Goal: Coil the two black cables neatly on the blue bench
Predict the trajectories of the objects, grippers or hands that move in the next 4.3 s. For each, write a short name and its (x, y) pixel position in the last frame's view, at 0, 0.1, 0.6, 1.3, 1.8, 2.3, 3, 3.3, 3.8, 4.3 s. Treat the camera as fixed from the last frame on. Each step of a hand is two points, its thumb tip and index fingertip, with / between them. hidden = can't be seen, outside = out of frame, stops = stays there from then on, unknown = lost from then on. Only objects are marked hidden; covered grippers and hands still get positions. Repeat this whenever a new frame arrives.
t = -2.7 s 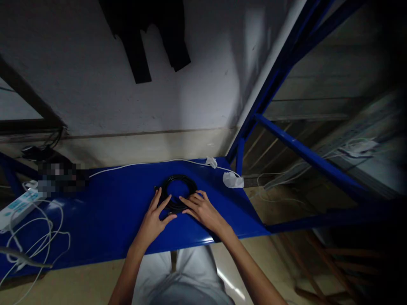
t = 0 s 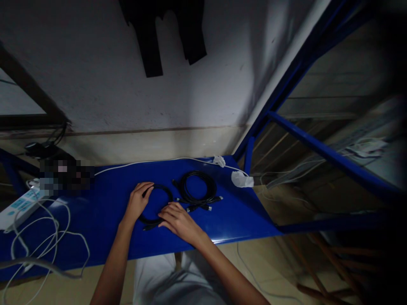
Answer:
left hand: (153, 188)/(156, 184) (151, 187)/(155, 184) (147, 185)/(150, 184) (143, 184)/(143, 182) (152, 190)/(151, 185) (151, 187)/(151, 185) (130, 183)/(129, 181) (133, 184)/(132, 182) (130, 184)/(129, 181) unknown
right hand: (160, 225)/(157, 217) (160, 224)/(159, 220) (161, 223)/(160, 221) (180, 201)/(180, 205) (151, 185)/(151, 187) (154, 190)/(150, 188) (158, 186)/(155, 185) (166, 185)/(162, 183) (199, 208)/(200, 194) (201, 207)/(199, 198)

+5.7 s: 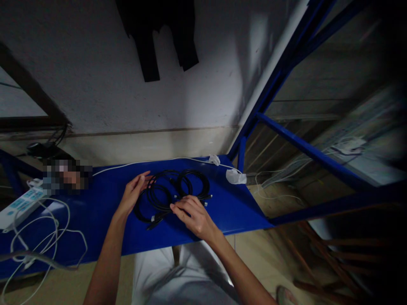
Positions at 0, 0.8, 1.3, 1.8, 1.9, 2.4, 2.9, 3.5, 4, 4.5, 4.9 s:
coiled black cable: (166, 191) (152, 200) stops
left hand: (145, 177)/(150, 172) (147, 182)/(148, 179) (147, 180)/(148, 179) (147, 180)/(147, 179) (147, 181)/(148, 179) (146, 180)/(148, 178) (145, 180)/(148, 179) (144, 179)/(145, 178) (135, 177)/(135, 176) (133, 176)/(133, 175) (128, 175)/(125, 173)
right hand: (179, 214)/(169, 206) (161, 220)/(152, 216) (160, 218)/(156, 210) (159, 218)/(159, 213) (158, 219)/(159, 213) (158, 218)/(159, 214) (158, 219)/(158, 213) (158, 220)/(160, 214) (159, 220)/(159, 219) (160, 217)/(161, 216) (159, 219)/(164, 217)

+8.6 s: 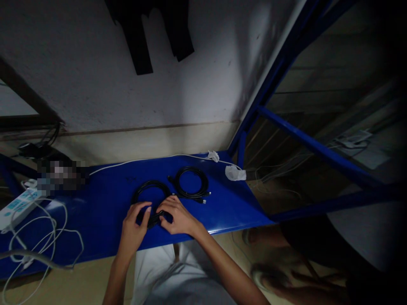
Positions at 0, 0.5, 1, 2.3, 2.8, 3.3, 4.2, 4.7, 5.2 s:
left hand: (149, 210)/(152, 204) (157, 216)/(163, 210) (157, 216)/(162, 213) (156, 216)/(157, 212) (159, 217)/(161, 210) (157, 218)/(160, 212) (124, 186)/(124, 184) (98, 186)/(82, 185) unknown
right hand: (162, 218)/(157, 214) (162, 214)/(161, 212) (160, 214)/(161, 215) (161, 213)/(160, 214) (173, 201)/(172, 200) (162, 214)/(160, 213) (164, 207)/(162, 208) stops

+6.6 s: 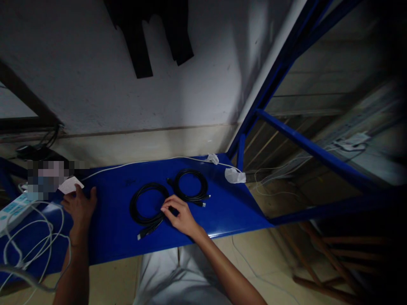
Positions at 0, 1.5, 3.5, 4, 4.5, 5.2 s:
coiled black cable: (191, 185) (191, 185) (190, 185) (191, 182) (199, 164) (199, 162)
left hand: (96, 188)/(76, 184) (93, 189)/(72, 187) (94, 190)/(90, 191) (95, 189)/(93, 189) unknown
right hand: (163, 209)/(162, 210) (163, 209)/(162, 211) (194, 201)/(192, 198) (201, 196)/(196, 193) (211, 184)/(203, 181) (211, 185)/(202, 180)

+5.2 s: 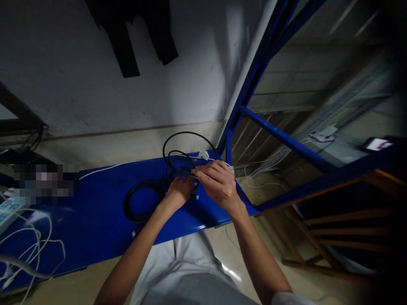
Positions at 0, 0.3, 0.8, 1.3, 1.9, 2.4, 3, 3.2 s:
coiled black cable: (187, 156) (189, 151) (148, 185) (144, 194) (143, 198) (145, 193) stops
left hand: (193, 184)/(193, 179) (186, 180)/(191, 175) (153, 208)/(161, 202) (141, 221)/(150, 208) (110, 193)/(112, 188) (118, 204)/(120, 197) (182, 194)/(187, 190) (182, 194)/(187, 191)
right hand: (199, 176)/(190, 172) (202, 174)/(194, 169) (161, 203)/(153, 204) (152, 209)/(150, 209) (146, 226)/(144, 211) (182, 197)/(181, 189) (184, 196)/(181, 195) (184, 197)/(181, 195)

